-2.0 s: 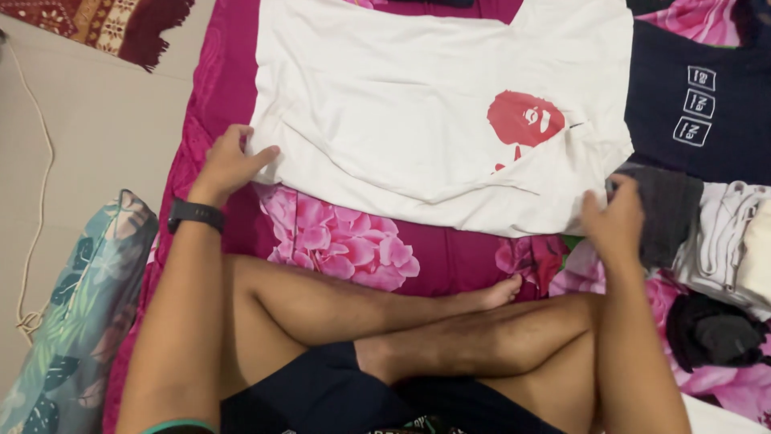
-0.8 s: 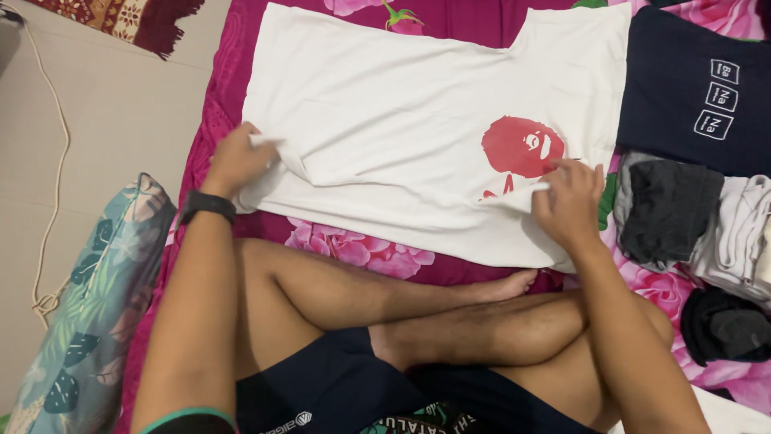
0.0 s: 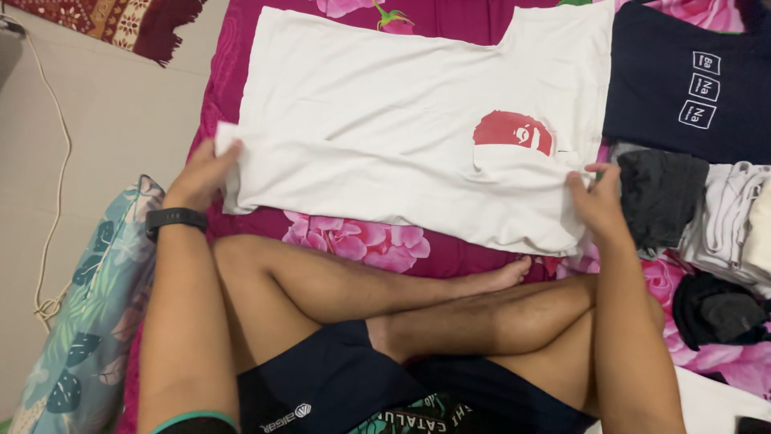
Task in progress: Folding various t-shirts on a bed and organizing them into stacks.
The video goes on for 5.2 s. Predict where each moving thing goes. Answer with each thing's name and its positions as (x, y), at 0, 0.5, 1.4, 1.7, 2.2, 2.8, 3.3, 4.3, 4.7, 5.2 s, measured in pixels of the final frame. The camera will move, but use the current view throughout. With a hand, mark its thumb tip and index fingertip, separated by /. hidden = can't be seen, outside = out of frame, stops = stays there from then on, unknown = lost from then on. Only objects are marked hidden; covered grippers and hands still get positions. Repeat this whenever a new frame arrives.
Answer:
left hand: (232, 142)/(235, 143) (224, 155)/(233, 149) (238, 168)/(247, 164) (243, 185)/(251, 176) (235, 175)/(243, 178) (228, 172)/(238, 174) (232, 207)/(234, 182) (249, 154)/(233, 127) (238, 139)/(230, 130) (356, 142)/(359, 134)
right hand: (570, 178)/(589, 175) (581, 186)/(599, 174) (572, 209)/(592, 176) (557, 236)/(561, 192) (565, 232)/(560, 195) (569, 233)/(565, 198) (571, 228)/(579, 202) (565, 241)/(583, 202) (565, 240)/(585, 203) (566, 193)/(575, 165)

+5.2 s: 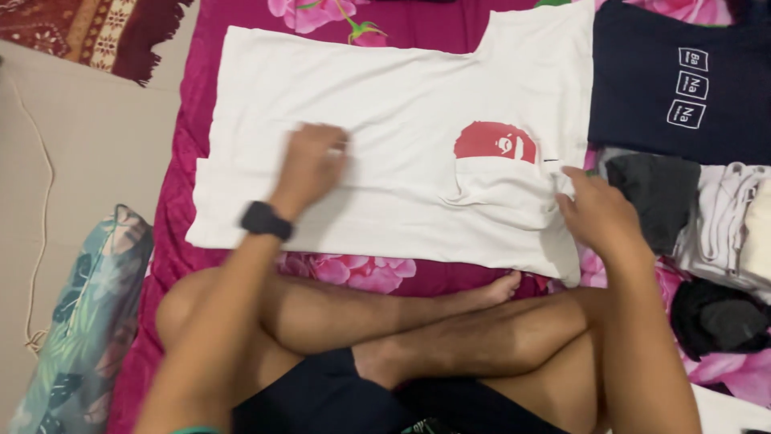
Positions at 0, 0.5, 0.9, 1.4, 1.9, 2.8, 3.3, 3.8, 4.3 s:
white t-shirt with red ape print: (400, 151) (410, 143) (411, 141) (405, 152) (407, 143) (402, 148) (392, 142) (409, 169) (400, 150)
left hand: (339, 156)/(341, 148) (489, 162)/(487, 149) (496, 152)/(489, 143) (490, 176)/(482, 168) (472, 200)/(474, 175) (386, 167)/(387, 137) (295, 94)/(287, 66) (271, 73)/(258, 58) (226, 79)/(230, 73)
right hand: (560, 197)/(570, 168) (558, 174)/(570, 165) (579, 154)/(577, 154) (569, 185)/(567, 188) (553, 212)/(568, 187) (499, 190)/(504, 166) (549, 106)/(562, 100) (564, 49)/(577, 7) (646, 67)/(659, 52)

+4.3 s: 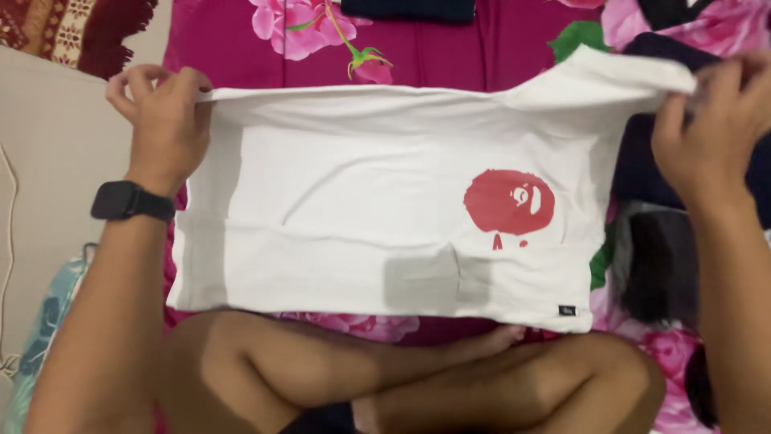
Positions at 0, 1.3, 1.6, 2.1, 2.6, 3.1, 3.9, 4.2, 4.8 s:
white t-shirt with red ape print: (398, 199) (396, 232) (401, 236) (393, 221) (401, 227) (395, 228) (395, 228) (395, 228) (388, 231)
left hand: (197, 112)/(200, 106) (208, 207)/(205, 197) (264, 207)/(266, 183) (570, 297)/(559, 225) (535, 273)/(534, 246) (495, 230)/(492, 212) (211, 149)/(194, 142) (204, 143)/(191, 144) (247, 143)/(239, 124)
right hand: (678, 116)/(695, 101) (603, 267)/(613, 258) (604, 274)/(601, 262) (607, 277)/(594, 268) (603, 252)/(619, 231) (596, 245)/(637, 213) (612, 191)/(610, 192) (615, 194)/(618, 193) (557, 201)/(569, 184)

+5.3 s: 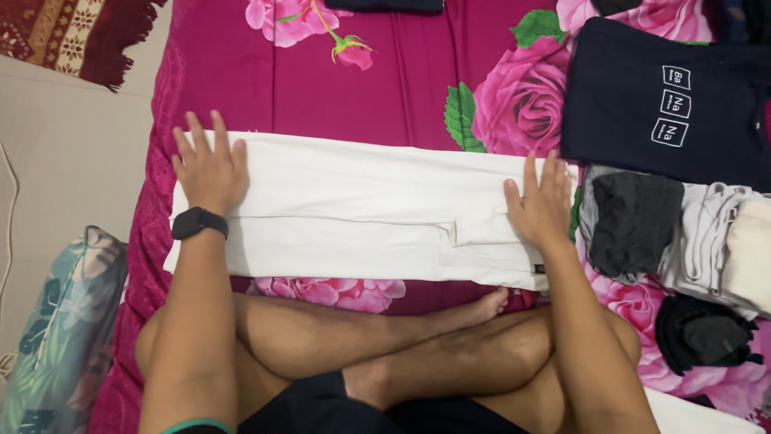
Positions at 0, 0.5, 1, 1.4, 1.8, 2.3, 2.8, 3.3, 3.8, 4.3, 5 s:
white t-shirt with red ape print: (371, 213) (391, 212) (392, 202) (395, 201) (458, 200) (485, 206) (480, 203) stops
left hand: (242, 141)/(215, 110) (178, 150)/(155, 162) (224, 184)/(200, 186) (219, 166)/(200, 159) (427, 147)/(423, 126) (450, 195)/(437, 171) (400, 205)/(376, 197) (401, 221)/(378, 190) (435, 189)/(430, 156) (430, 189)/(411, 151) (412, 272)/(436, 250)
right hand: (507, 184)/(532, 151) (514, 194)/(537, 161) (515, 197)/(536, 164) (514, 200)/(533, 165) (554, 163)/(534, 160) (547, 182)/(544, 176) (551, 185)/(561, 183) (549, 192)/(578, 171) (489, 196)/(499, 160) (519, 183)/(539, 152) (520, 184)/(540, 152)

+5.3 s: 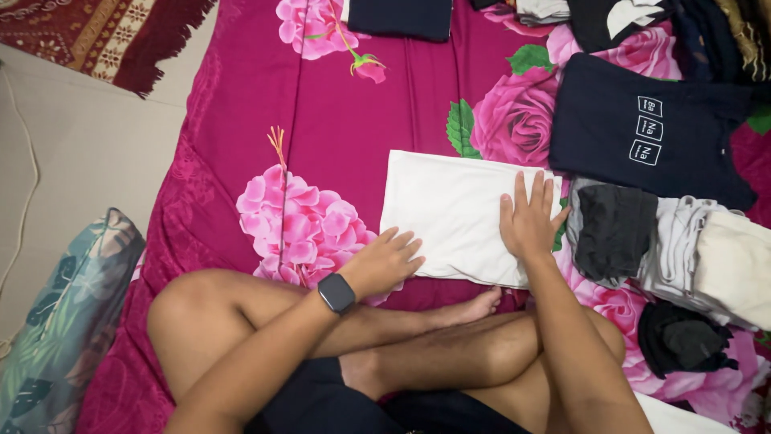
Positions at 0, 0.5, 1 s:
right hand: (504, 200)/(521, 173) (482, 243)/(492, 227) (482, 276)/(487, 266)

